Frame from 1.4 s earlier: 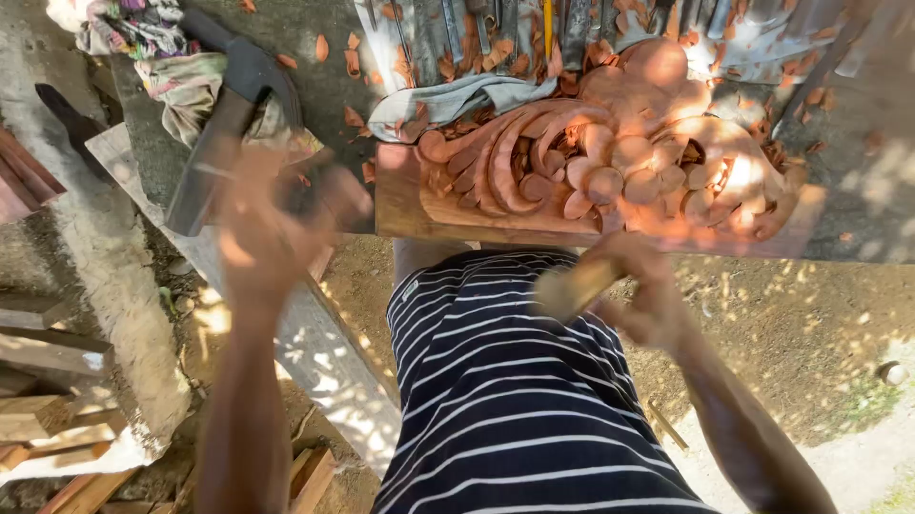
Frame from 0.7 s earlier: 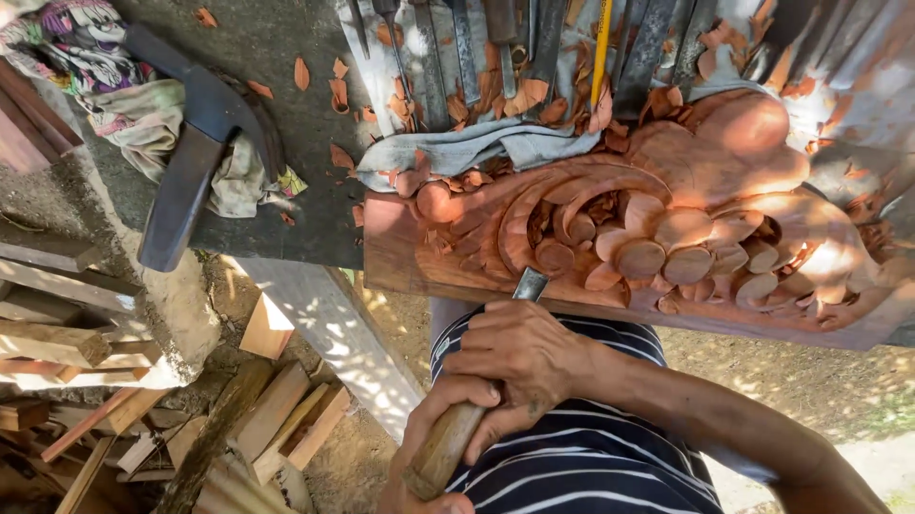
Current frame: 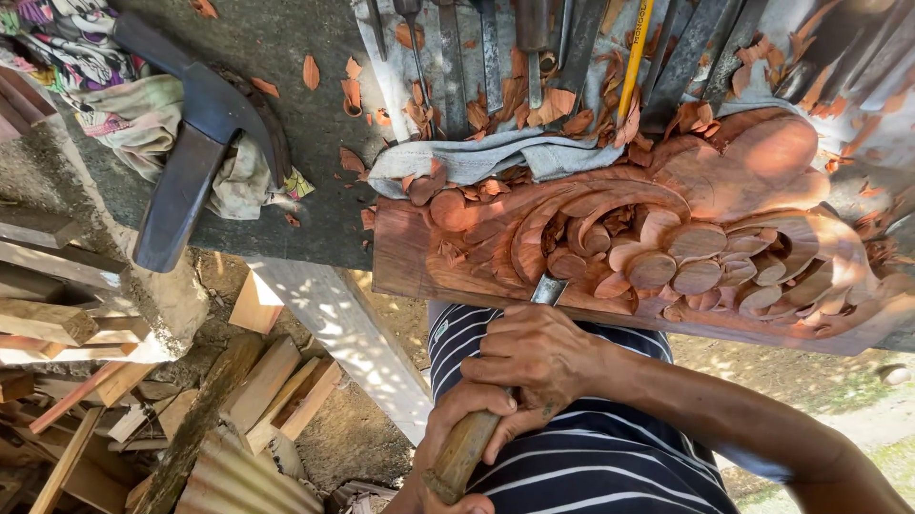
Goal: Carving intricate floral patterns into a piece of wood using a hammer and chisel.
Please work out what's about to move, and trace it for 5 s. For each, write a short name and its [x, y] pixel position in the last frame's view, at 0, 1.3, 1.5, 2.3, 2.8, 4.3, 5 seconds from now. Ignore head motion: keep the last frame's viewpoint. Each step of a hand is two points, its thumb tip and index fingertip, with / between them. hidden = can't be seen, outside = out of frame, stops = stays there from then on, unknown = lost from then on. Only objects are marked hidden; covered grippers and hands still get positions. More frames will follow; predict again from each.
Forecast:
claw hammer: [203, 128] [203, 128] [203, 128] [242, 149] outside outside hidden
chisel with light brown handle: [483, 407] outside outside hidden hidden hidden hidden
chisel with dark brown handle: hidden outside outside outside [581, 362] [719, 213] [762, 243]
left hand: [490, 497]/[500, 403] [598, 336]/[584, 313] [590, 343]/[573, 323] [302, 255]/[234, 208] [197, 311]/[155, 243] outside/[823, 118] unknown
right hand: [502, 468]/[474, 381] outside [904, 23]/outside outside [557, 420]/[546, 347] [710, 231]/[730, 182] [762, 258]/[794, 196]

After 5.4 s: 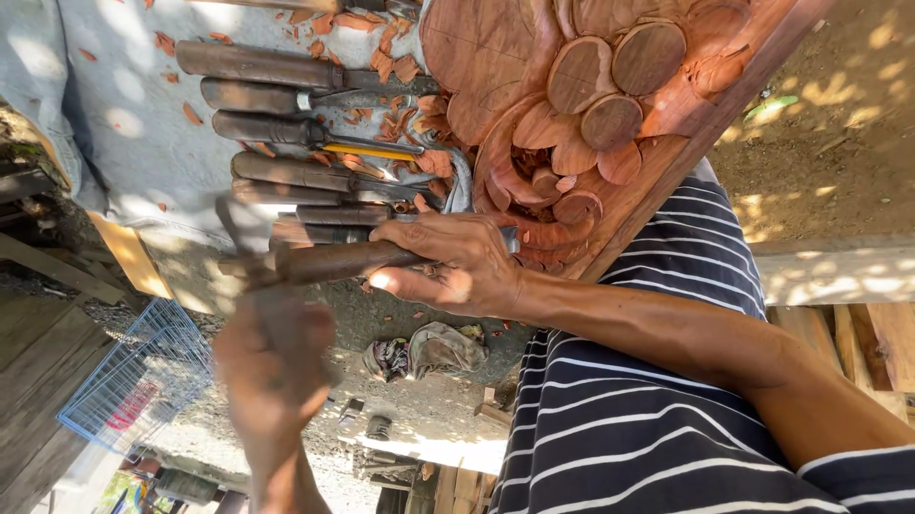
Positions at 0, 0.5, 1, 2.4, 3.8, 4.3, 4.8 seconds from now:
claw hammer: [279, 321] [147, 317] [269, 306] [156, 378] [194, 352] [294, 372] [359, 362]
chisel with dark brown handle: [393, 254] [395, 247] [404, 247] [407, 243] [414, 253] [416, 267] [422, 271]
left hand: [255, 321]/[235, 314] [248, 322]/[243, 304] [306, 314]/[300, 314] [248, 358]/[198, 354] [259, 348]/[246, 352] [338, 367]/[326, 359] [403, 360]/[389, 344]
right hand: [381, 284]/[377, 241] [386, 268]/[384, 222] [389, 262]/[389, 217] [389, 270]/[381, 225] [397, 277]/[390, 240] [400, 298]/[397, 258] [407, 300]/[407, 265]

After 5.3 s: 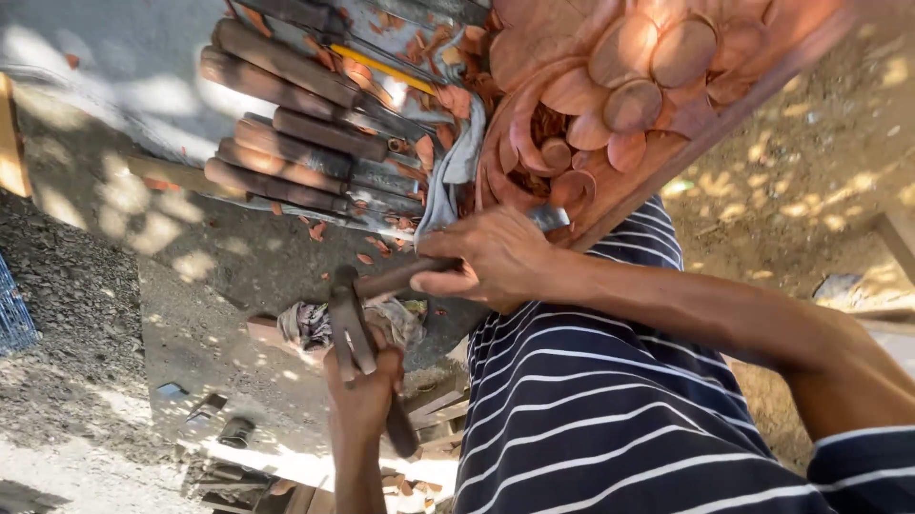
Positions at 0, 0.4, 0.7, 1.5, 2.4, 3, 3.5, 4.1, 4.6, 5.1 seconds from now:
claw hammer: [362, 347] [237, 359] [229, 348] [196, 345] [359, 340] [367, 367] [420, 377] [356, 337] stops
chisel with dark brown handle: [450, 257] [416, 278] [424, 219] [427, 235] [440, 260] [450, 262] [498, 288] [482, 329] [438, 285] [449, 271]
left hand: [395, 353]/[389, 343] [294, 349]/[271, 344] [300, 338]/[269, 330] [307, 330]/[304, 330] [401, 343]/[375, 330] [401, 361]/[389, 354] [444, 378]/[439, 380] [430, 370]/[444, 332] [407, 314]/[425, 288] [417, 301]/[426, 274]
right hand: [422, 287]/[421, 255] [395, 308]/[386, 272] [401, 242]/[391, 211] [407, 258]/[399, 218] [415, 286]/[415, 253] [424, 298]/[423, 262] [480, 338]/[484, 301] [471, 370]/[446, 305] [450, 300]/[437, 253] [447, 309]/[457, 249]

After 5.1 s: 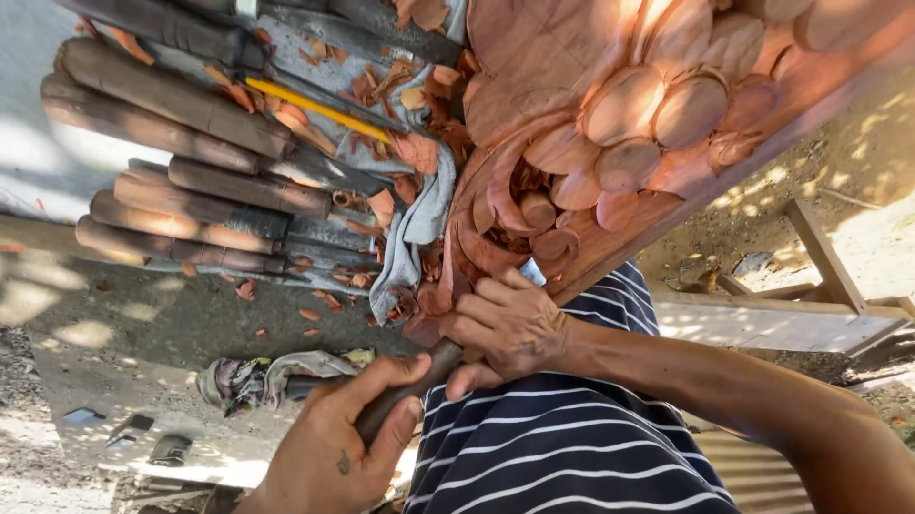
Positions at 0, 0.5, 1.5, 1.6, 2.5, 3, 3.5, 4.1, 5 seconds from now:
chisel with dark brown handle: [446, 354] [458, 377] [448, 366] [449, 366] [465, 388] [499, 401] [568, 438] [479, 436] [488, 431]
left hand: [417, 403]/[422, 363] [445, 412]/[446, 386] [424, 414]/[432, 382] [428, 412]/[432, 381] [443, 425]/[457, 394] [501, 440]/[503, 415] [562, 491]/[552, 445] [491, 485]/[484, 473] [505, 484]/[520, 458]
right hand: [444, 393]/[451, 321] [449, 392]/[479, 343] [457, 401]/[454, 336] [456, 400]/[461, 338] [472, 403]/[463, 355] [481, 411]/[503, 369] [535, 510]/[547, 449] [466, 454]/[496, 412] [459, 429]/[496, 398]

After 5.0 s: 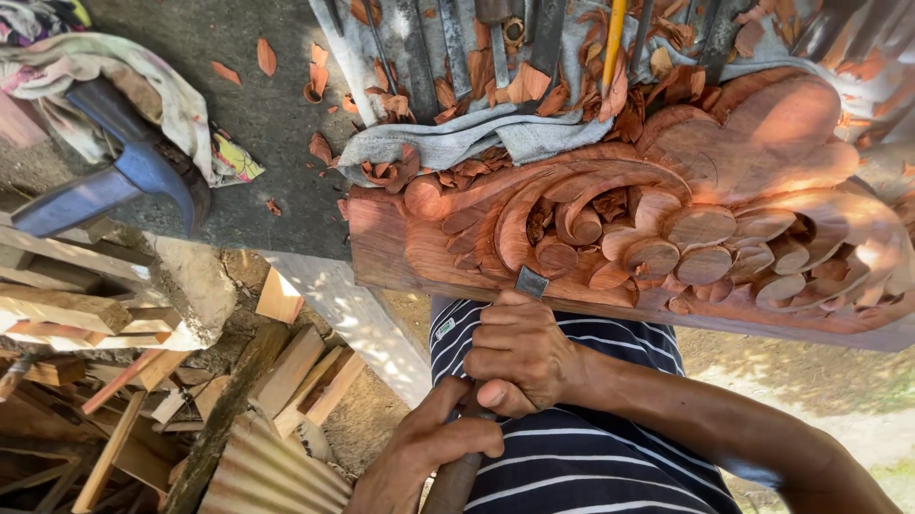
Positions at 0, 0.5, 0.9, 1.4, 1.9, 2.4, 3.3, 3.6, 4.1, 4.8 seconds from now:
chisel with dark brown handle: [479, 407] [491, 412] [508, 412] [521, 398] [524, 391] [462, 382] [546, 391] [544, 375] [553, 378] [535, 378]
left hand: [481, 474]/[490, 449] [511, 472]/[513, 456] [530, 462]/[533, 458] [557, 466]/[553, 458] [554, 461]/[552, 448] [407, 511]/[469, 430] [555, 421]/[544, 390] [557, 412]/[550, 384] [557, 423]/[549, 393] [529, 421]/[528, 396]
right hand: [474, 394]/[491, 375] [481, 405]/[502, 383] [492, 402]/[522, 384] [503, 396]/[527, 382] [512, 397]/[527, 377] [472, 409]/[470, 353] [588, 435]/[545, 365] [573, 415]/[542, 351] [579, 429]/[546, 361] [554, 427]/[541, 355]

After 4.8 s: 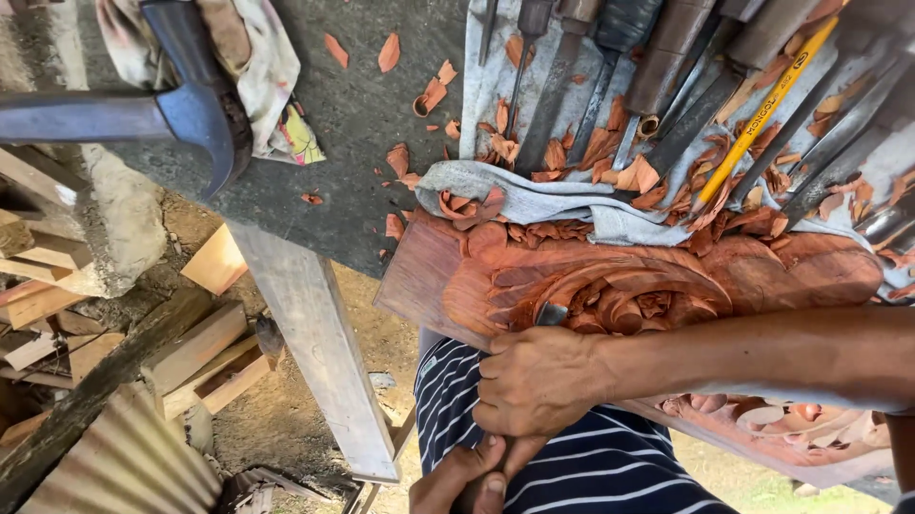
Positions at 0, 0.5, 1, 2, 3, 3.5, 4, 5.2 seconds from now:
chisel with dark brown handle: [500, 425] [489, 417] [516, 447] [475, 416] [495, 423] [473, 410] [461, 356] [472, 380]
left hand: [484, 467]/[488, 441] [469, 465]/[480, 436] [502, 483]/[502, 456] [456, 453]/[463, 417] [473, 458]/[472, 434] [435, 440]/[441, 414] unknown
right hand: [512, 480]/[514, 405] [489, 471]/[502, 403] [540, 508]/[523, 424] [476, 458]/[489, 398] [503, 473]/[501, 406] [475, 436]/[488, 372] [458, 437]/[478, 374] [482, 423]/[498, 357]

